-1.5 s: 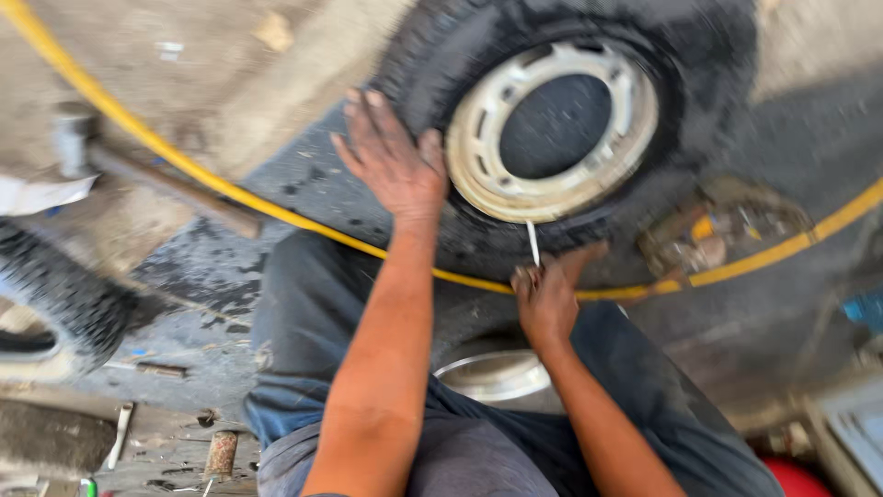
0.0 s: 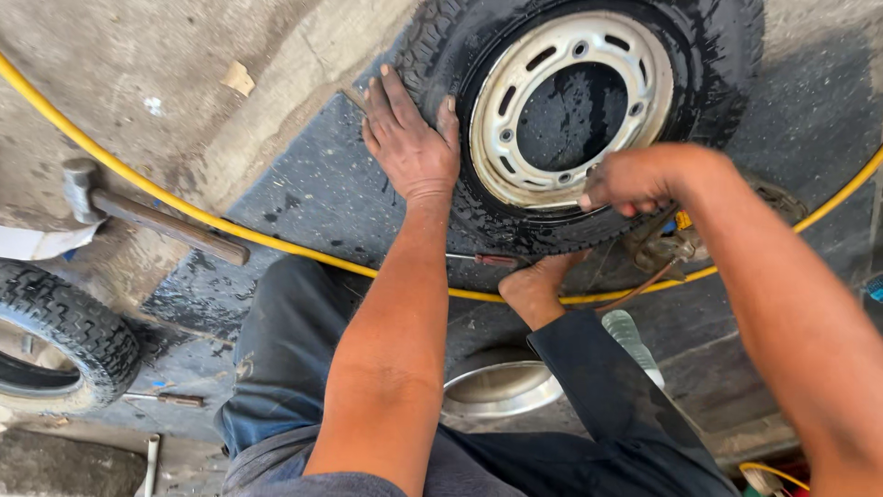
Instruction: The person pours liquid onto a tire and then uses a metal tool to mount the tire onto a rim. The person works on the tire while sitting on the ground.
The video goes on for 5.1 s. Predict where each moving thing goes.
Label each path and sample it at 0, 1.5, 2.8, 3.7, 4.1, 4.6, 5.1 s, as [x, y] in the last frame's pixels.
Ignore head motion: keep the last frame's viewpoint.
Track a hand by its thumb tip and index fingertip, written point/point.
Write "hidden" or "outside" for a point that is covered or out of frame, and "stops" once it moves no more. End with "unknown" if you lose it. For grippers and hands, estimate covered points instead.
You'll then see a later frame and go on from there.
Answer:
black tire on a white rim: [573, 113] [569, 118] [423, 192] [407, 196] [408, 196] [416, 195] [423, 195]
metal tire lever: [573, 204] [524, 253] [610, 188] [563, 141] [556, 138] [444, 193] [373, 223]
left hand: [450, 96]/[382, 67] [453, 101]/[386, 67] [472, 69]/outside [399, 103]/[335, 45] [405, 104]/[344, 45] [400, 112]/[345, 35] [392, 116]/[335, 36]
right hand: [582, 205]/[611, 215] [525, 265]/[541, 250] [574, 160]/[595, 163] [550, 126]/[572, 147] [552, 125]/[572, 139] [458, 214]/[442, 204] [399, 234]/[386, 225]

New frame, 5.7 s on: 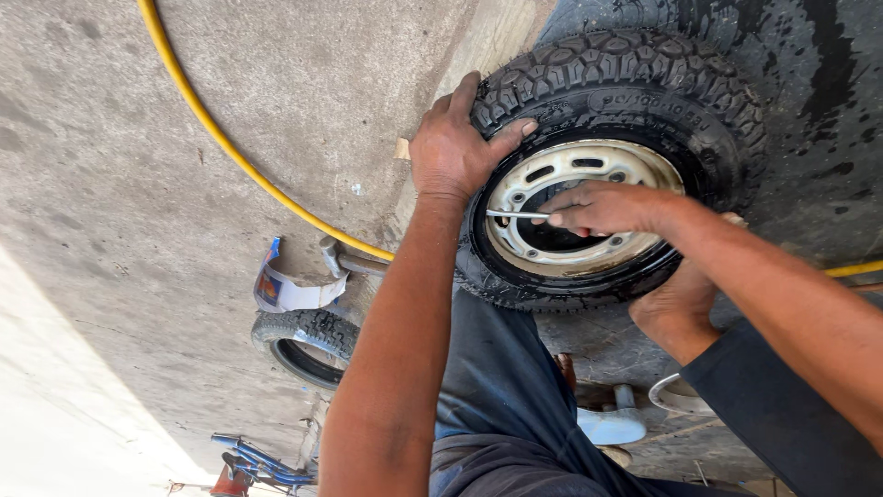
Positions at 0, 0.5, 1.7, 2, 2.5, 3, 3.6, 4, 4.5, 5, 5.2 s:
black tire on a white rim: [589, 191] [591, 189] [579, 197] [582, 203] [576, 202] [575, 204] [564, 176] [558, 166] [559, 164] [563, 160] [565, 160]
metal tire lever: [535, 215] [512, 248] [500, 255] [497, 257] [726, 69] [724, 63] [760, 63] [769, 59] outside [531, 196] [529, 198]
left hand: [536, 130]/[469, 73] [533, 130]/[473, 70] [511, 100]/[461, 57] [531, 91]/[475, 30] [553, 124]/[483, 33] [552, 116]/[471, 26] [487, 141]/[405, 92] [495, 117]/[410, 55] [497, 113]/[413, 62] stops
right hand: [551, 221]/[545, 214] [512, 259]/[501, 255] [400, 244]/[398, 236] [484, 252]/[481, 241] [652, 127]/[750, 54] [655, 120]/[741, 50] [675, 107]/[728, 62] [669, 96]/[722, 78] [716, 70]/[776, 29] [555, 200]/[544, 188] [545, 197]/[535, 194]

